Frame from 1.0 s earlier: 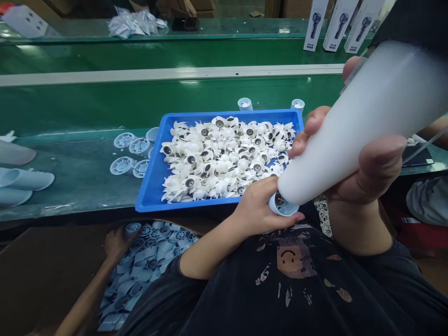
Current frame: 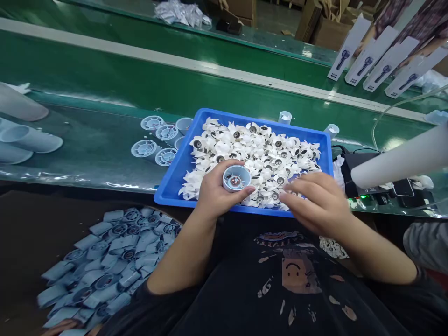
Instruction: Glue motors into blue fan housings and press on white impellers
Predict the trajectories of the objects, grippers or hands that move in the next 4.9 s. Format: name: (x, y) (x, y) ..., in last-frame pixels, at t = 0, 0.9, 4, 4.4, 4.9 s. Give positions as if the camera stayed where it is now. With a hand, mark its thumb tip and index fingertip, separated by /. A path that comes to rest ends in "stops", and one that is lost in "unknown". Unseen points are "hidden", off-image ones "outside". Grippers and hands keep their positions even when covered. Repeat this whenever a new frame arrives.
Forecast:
white glue dispenser with green lid: (410, 157) (410, 157) (412, 180) (427, 167) (432, 175)
light blue fan housing: (236, 178) (259, 194) (286, 121) stops
light blue fan housing: hidden hidden (198, 185) (286, 209) (317, 230)
left hand: (256, 187)/(243, 167) (270, 207)/(265, 182) (200, 199)/(172, 165) (293, 228)/(290, 198) (336, 242)/(324, 222)
right hand: (279, 192)/(273, 191) (301, 199)/(290, 199) (410, 191)/(434, 159) (428, 186)/(427, 158) outside

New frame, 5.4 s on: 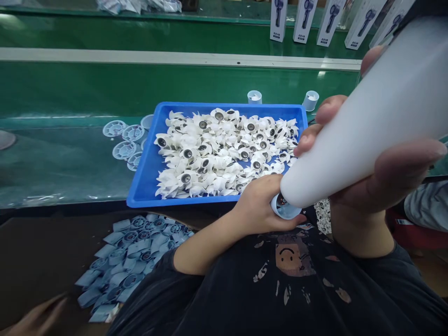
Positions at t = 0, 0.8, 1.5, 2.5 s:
white glue dispenser with green lid: (378, 117) (393, 107) stops
light blue fan housing: (286, 206) (233, 172) (242, 171) (242, 198)
left hand: (305, 214)/(292, 196) (251, 178)/(239, 161) (255, 178)/(246, 161) (252, 204)/(252, 183)

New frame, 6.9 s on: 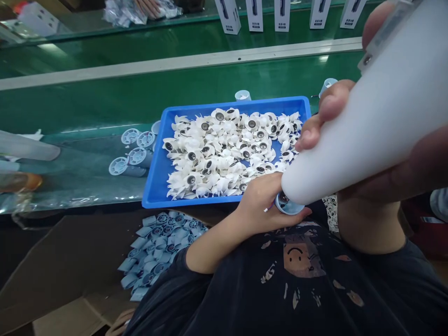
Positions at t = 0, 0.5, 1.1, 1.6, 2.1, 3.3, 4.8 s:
white glue dispenser with green lid: (382, 112) (384, 117) (387, 121) (407, 53) stops
light blue fan housing: (289, 203) (293, 204) (276, 196) (190, 174) (204, 173) (243, 194) (217, 76)
white impeller: hidden hidden hidden hidden (285, 158) (249, 189) hidden
left hand: (312, 209)/(297, 196) (314, 210)/(300, 196) (288, 208)/(286, 183) (217, 177)/(208, 157) (223, 182)/(214, 160) (254, 195)/(250, 175) (229, 90)/(216, 61)

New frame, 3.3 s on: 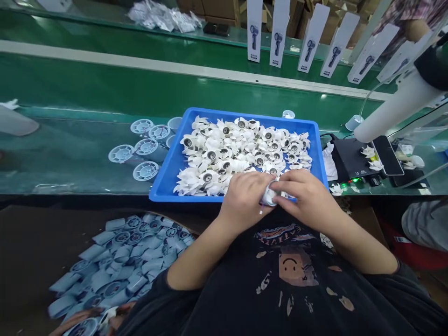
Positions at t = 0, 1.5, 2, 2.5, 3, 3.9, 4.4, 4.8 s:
white glue dispenser with green lid: (399, 105) (399, 105) (399, 105) (392, 147) (408, 151) (396, 140) (392, 134) (397, 140)
light blue fan housing: (270, 194) (253, 94) (280, 111) stops
light blue fan housing: (146, 172) (146, 172) (146, 172) (143, 173) (223, 187) (301, 212) (300, 209) (237, 168)
left hand: (276, 197)/(275, 179) (253, 108)/(246, 83) (198, 123)/(199, 99) (150, 169)/(137, 162) (233, 205)/(221, 169) (316, 218)/(306, 202) (313, 219)/(307, 194) (256, 173)/(242, 159)
right hand: (275, 194)/(269, 191) (315, 214)/(308, 213) (322, 204)/(317, 203) (409, 139)/(417, 112) (407, 172)/(380, 137) (395, 158)/(346, 142) (391, 143)/(360, 132) (386, 148)/(380, 132)

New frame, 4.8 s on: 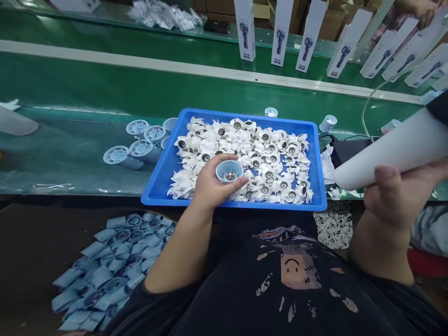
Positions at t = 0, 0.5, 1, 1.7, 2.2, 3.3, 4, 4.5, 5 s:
white glue dispenser with green lid: (399, 147) (414, 117) (414, 117) (414, 117) (414, 117) (414, 117) (414, 117) (404, 146) (414, 135)
light blue fan housing: (229, 173) (231, 176) (232, 178) (250, 200) (254, 217) hidden (240, 110) stops
light blue fan housing: hidden hidden hidden hidden hidden hidden hidden (182, 83) (293, 212)
white impeller: hidden hidden hidden (275, 189) (267, 201) hidden hidden hidden hidden
left hand: (249, 177)/(236, 161) (252, 181)/(242, 165) (254, 183)/(246, 167) (264, 212)/(259, 184) (267, 216)/(268, 195) unknown
right hand: (385, 156)/(381, 137) (290, 172)/(286, 177) (288, 178)/(288, 176) (277, 185)/(270, 188) (257, 214)/(255, 209) (324, 251)/(309, 241) (332, 219)/(321, 222) (425, 154)/(405, 121) unknown

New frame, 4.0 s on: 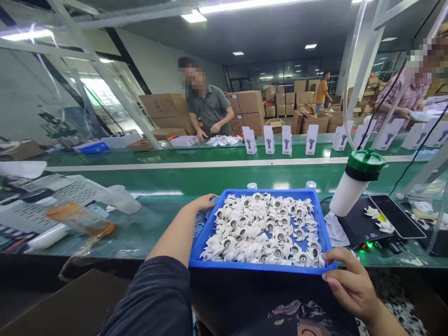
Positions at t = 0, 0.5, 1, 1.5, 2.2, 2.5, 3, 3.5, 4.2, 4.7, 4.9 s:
white glue dispenser with green lid: (351, 187) (361, 203) (338, 201) (344, 200) (354, 200) (352, 193) (347, 179) stops
light blue fan housing: hidden (227, 182) (297, 270) (303, 271) (291, 258) (230, 229) (231, 231) (232, 231) (256, 272) (258, 251) (242, 210)
white impeller: hidden hidden hidden hidden hidden hidden hidden (268, 233) (264, 264) (259, 250) (244, 208)
left hand: (220, 201)/(217, 199) (227, 180)/(229, 174) (314, 293)/(306, 253) (321, 282)/(308, 258) (302, 273)/(297, 239) (237, 227)/(233, 216) (243, 234)/(237, 219) (241, 244)/(232, 221) (263, 277)/(263, 249) (266, 270)/(264, 233) (249, 221)/(249, 202)
right hand: (333, 276)/(325, 281) (372, 208)/(357, 186) (343, 213)/(321, 193) (353, 200)/(317, 202) (332, 205)/(324, 184) unknown

